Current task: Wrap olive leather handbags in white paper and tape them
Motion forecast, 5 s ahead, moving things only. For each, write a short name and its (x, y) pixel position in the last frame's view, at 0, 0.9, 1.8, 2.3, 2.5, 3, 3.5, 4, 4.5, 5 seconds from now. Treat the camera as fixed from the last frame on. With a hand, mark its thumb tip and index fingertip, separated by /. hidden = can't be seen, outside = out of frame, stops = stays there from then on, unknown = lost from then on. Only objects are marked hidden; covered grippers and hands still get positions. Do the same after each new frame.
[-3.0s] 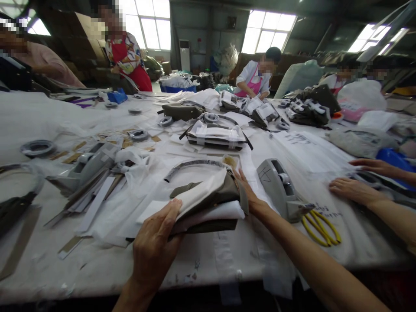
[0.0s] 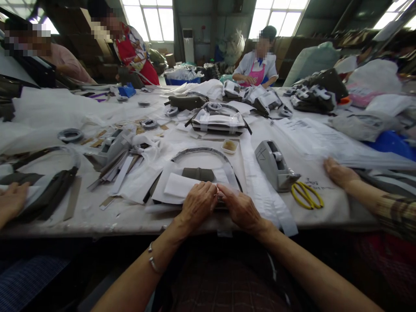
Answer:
white paper strip: (223, 204) (225, 194) (228, 204) (229, 213) (228, 214) (225, 213) (228, 208) (221, 221) (225, 216) (224, 201)
left hand: (216, 193)/(216, 191) (215, 196)/(223, 190) (216, 197)/(227, 190) (216, 196)/(225, 190) (215, 197)/(225, 190) (216, 197)/(226, 192) (218, 210)/(227, 196) (217, 207)/(226, 194) stops
right hand: (227, 199)/(218, 185) (208, 166)/(215, 174) (232, 225)/(223, 222) (247, 249)/(243, 251) (227, 249)/(224, 253) (221, 252)/(218, 253) (243, 224)/(239, 225) (223, 249)/(219, 253) (228, 248)/(223, 246) (231, 206)/(224, 206)

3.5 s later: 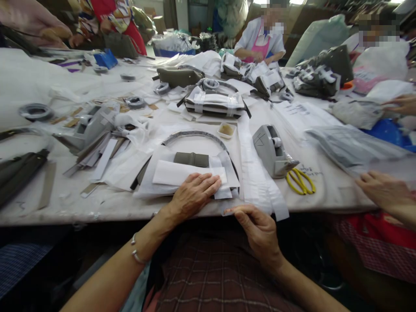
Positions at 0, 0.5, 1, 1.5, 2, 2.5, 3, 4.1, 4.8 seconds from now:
white paper strip: (222, 196) (214, 209) (219, 205) (219, 189) (218, 191) (221, 210) (220, 190) (220, 184) (220, 183)
left hand: (212, 197)/(221, 183) (210, 194)/(221, 181) (213, 195)/(221, 185) (211, 193)/(219, 183) (216, 192)/(217, 187) (215, 194)/(218, 192) (215, 194)/(218, 191) (215, 184)/(213, 190) (218, 189)/(220, 183)
right hand: (237, 212)/(233, 213) (215, 237)/(211, 240) (222, 240)/(217, 237) (226, 194)/(219, 194) (225, 202)/(218, 197) (235, 233)/(222, 227) (228, 220)/(215, 214) (212, 174)/(216, 178) (209, 168)/(215, 173)

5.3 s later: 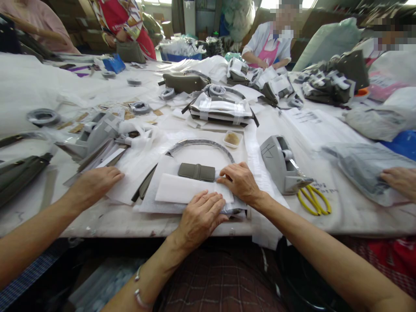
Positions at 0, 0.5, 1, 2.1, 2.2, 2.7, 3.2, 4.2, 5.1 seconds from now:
white paper strip: (226, 195) (224, 193) (224, 192) (226, 196) (226, 195) (225, 192) (221, 194) (233, 187) (233, 187)
left hand: (229, 218)/(227, 203) (228, 214)/(229, 202) (224, 212)/(227, 203) (226, 213)/(227, 205) (226, 213)/(226, 204) (226, 215)/(226, 204) (224, 214)/(224, 207) (166, 207)/(163, 186) (155, 187)/(157, 179)
right hand: (216, 178)/(220, 178) (309, 165)/(307, 168) (299, 167)/(298, 169) (223, 189)/(222, 187) (223, 189)/(221, 186) (221, 172)/(220, 160) (210, 192)/(205, 178) (191, 218)/(186, 187) (191, 216)/(186, 195)

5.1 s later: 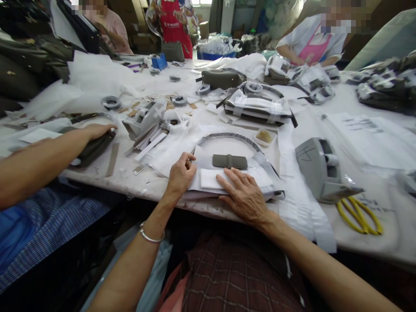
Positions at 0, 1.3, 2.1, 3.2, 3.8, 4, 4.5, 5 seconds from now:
olive handbag with white padding: (229, 174) (228, 176) (231, 170) (227, 168) (228, 161) (225, 157) (223, 153) (227, 154)
white paper strip: (263, 180) (263, 180) (263, 180) (262, 174) (265, 144) (261, 134) (259, 131) (254, 129)
white paper strip: hidden hidden hidden (294, 191) (291, 209) (288, 202) (257, 198) (245, 197)
left hand: (192, 166)/(194, 159) (205, 196)/(213, 186) (209, 186)/(217, 177) (202, 189)/(214, 181) (194, 179)/(194, 167) (192, 177)/(189, 166) stops
right hand: (221, 196)/(218, 177) (222, 189)/(216, 178) (220, 182)/(215, 176) (297, 153)/(299, 159) (286, 186)/(282, 181) (273, 186)/(268, 181) (230, 185)/(230, 169) (235, 151)/(230, 151)

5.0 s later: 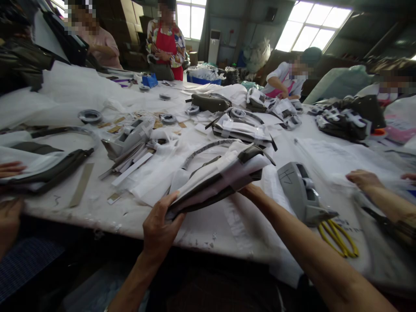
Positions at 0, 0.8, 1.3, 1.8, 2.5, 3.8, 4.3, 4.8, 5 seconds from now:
olive handbag with white padding: (219, 179) (222, 195) (224, 192) (223, 192) (220, 194) (222, 189) (227, 196) (233, 204) (234, 201)
white paper strip: (246, 159) (261, 202) stops
white paper strip: (237, 225) (210, 232) (207, 183) (209, 180) (204, 179) (207, 186) (208, 196) (209, 208) (209, 208)
left hand: (180, 208)/(177, 194) (203, 221)/(214, 211) (204, 217)/(215, 208) (207, 214)/(218, 206) (209, 213)/(218, 206) (215, 216)/(213, 207) unknown
right hand: (225, 174)/(220, 173) (233, 189)/(231, 191) (212, 169)/(214, 170) (210, 174)/(210, 168) (206, 153)/(202, 159) unknown

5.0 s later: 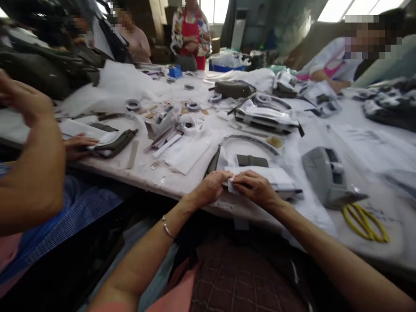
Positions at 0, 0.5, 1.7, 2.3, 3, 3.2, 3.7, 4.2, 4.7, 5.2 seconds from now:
white paper strip: (230, 178) (233, 173) (231, 184) (231, 171) (233, 173) (232, 170) (237, 167) stops
left hand: (222, 184)/(234, 176) (232, 184)/(235, 181) (230, 192)/(232, 190) (234, 177)/(232, 183) (234, 173)/(233, 174) (242, 183)/(243, 177) stops
right hand: (235, 183)/(233, 184) (233, 185)/(233, 185) (245, 200)/(237, 198) (234, 166)/(235, 169) (234, 169)/(235, 170) (234, 169)/(236, 169) (255, 155)/(255, 151) (367, 182)/(366, 191) (376, 183)/(377, 189) (366, 210)/(381, 220)

